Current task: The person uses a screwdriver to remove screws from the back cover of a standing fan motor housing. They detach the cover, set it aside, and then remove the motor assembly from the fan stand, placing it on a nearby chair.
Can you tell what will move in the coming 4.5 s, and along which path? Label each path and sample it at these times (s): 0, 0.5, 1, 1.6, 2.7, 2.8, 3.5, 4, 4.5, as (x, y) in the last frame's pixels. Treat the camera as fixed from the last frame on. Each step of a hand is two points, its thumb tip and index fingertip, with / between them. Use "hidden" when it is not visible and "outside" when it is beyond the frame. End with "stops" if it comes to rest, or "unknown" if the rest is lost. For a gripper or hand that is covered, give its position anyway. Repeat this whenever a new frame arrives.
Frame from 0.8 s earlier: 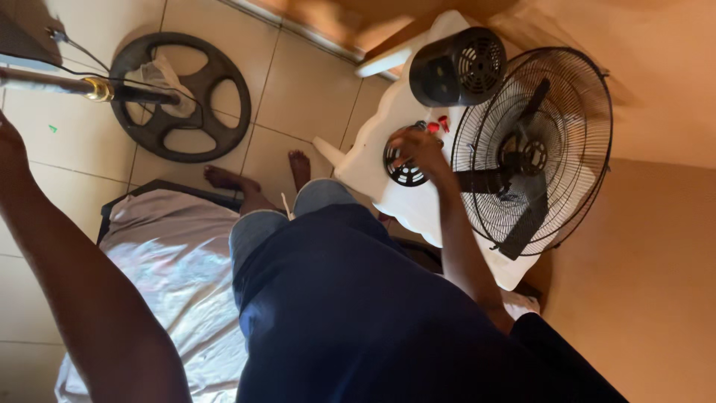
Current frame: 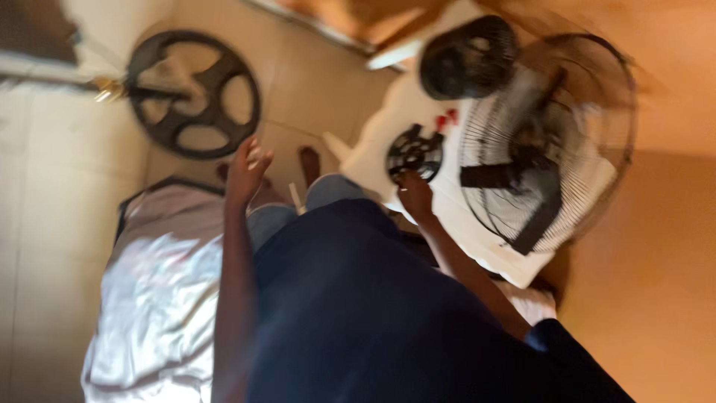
black plastic motor cover: (468, 58) (468, 58) (468, 58) (468, 58) (468, 58) (468, 58) (446, 46) (439, 46) (411, 26)
fan stand with exposed motor: (109, 88) (109, 88) (109, 88) (109, 88) (109, 88) (109, 88) (109, 88) (47, 113) (33, 87)
small yellow and black screwdriver: (403, 185) (401, 172) (462, 144) (472, 156) (478, 163) (494, 147) hidden hidden hidden
left hand: (270, 155)/(252, 136) (285, 157)/(277, 141) (282, 156)/(276, 141) (284, 157)/(278, 142) (280, 165)/(275, 152) (272, 166)/(265, 152) (276, 172)/(265, 158) (34, 82)/outside (14, 62)/(8, 66)
right hand: (401, 186)/(402, 178) (393, 177)/(401, 168) (439, 151)/(462, 136) (462, 161)/(474, 147) (467, 165)/(476, 158) (472, 146)/(481, 141) (434, 63)/(478, 7) (436, 54)/outside (413, 38)/outside

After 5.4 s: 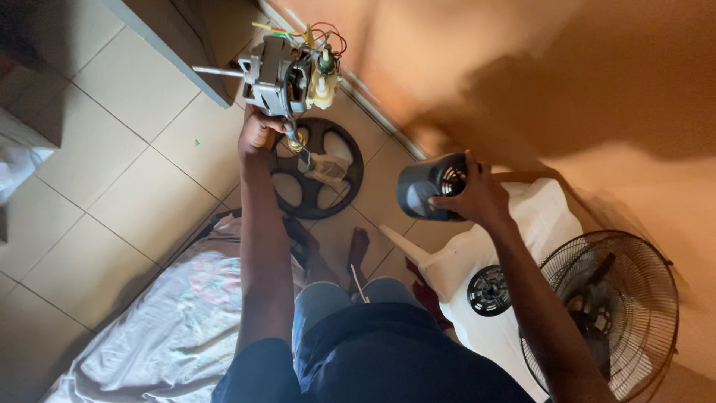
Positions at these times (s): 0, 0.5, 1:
black plastic motor cover: (435, 188) (394, 187) (387, 189)
left hand: (281, 130)/(276, 92) (273, 107)/(272, 74) (251, 110)/(249, 101)
right hand: (433, 207)/(473, 151) (392, 207)/(427, 149) (385, 209)/(414, 148)

